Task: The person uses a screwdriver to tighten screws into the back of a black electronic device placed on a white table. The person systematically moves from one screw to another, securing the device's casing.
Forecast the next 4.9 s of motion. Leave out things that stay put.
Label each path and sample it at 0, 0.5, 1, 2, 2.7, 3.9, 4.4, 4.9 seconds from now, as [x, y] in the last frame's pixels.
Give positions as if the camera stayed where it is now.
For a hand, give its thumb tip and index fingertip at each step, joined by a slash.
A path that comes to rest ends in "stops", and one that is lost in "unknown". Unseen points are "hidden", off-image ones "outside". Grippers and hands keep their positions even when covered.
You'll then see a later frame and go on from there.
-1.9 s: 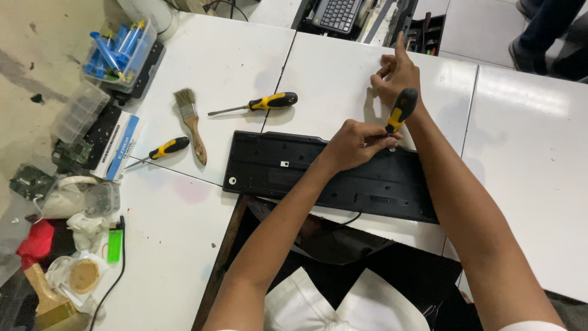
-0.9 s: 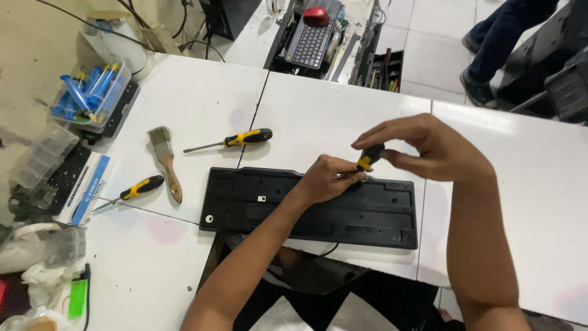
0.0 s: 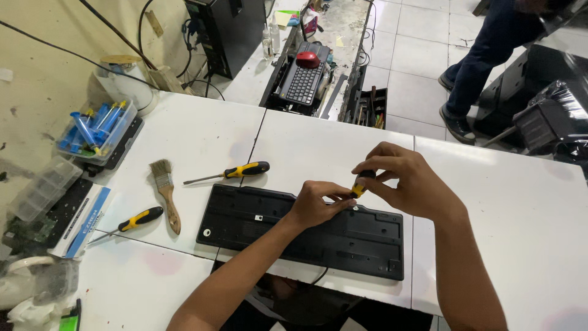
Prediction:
black and yellow screwdriver: [360, 188] [364, 189] [360, 188] [350, 210] [356, 219] [361, 227] stops
left hand: [355, 202]/[355, 194] [354, 200]/[358, 195] [356, 205]/[358, 195] [348, 228]/[341, 230] [350, 233]/[352, 226] stops
right hand: [361, 187]/[353, 174] [362, 181]/[374, 178] [355, 188]/[360, 176] [349, 218]/[344, 197] [354, 228]/[355, 216] [381, 236]/[363, 220] [376, 235]/[362, 222] [377, 235]/[361, 216]

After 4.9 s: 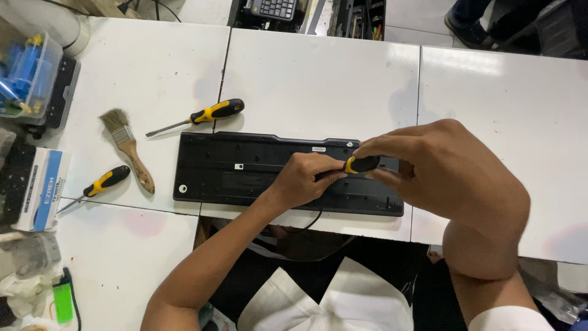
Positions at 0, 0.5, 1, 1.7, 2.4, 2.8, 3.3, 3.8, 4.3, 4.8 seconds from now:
black and yellow screwdriver: [354, 165] [353, 165] [351, 166] [340, 154] [354, 160] [351, 161] [359, 169] [354, 162] [352, 156] [358, 183]
left hand: [344, 176]/[347, 166] [345, 176]/[349, 166] [344, 176]/[347, 168] [340, 171]/[331, 177] [344, 175]/[349, 166] [343, 176]/[349, 168] [346, 178]/[351, 167] [344, 175]/[348, 167] [347, 174]/[345, 173] [346, 190]/[353, 180]
right hand: [376, 178]/[355, 157] [372, 177]/[355, 157] [364, 178]/[353, 157] [332, 158]/[349, 138] [352, 161]/[372, 152] [361, 172]/[346, 150] [382, 177]/[365, 160] [371, 170]/[355, 155] [370, 155]/[351, 144] [371, 204]/[360, 180]

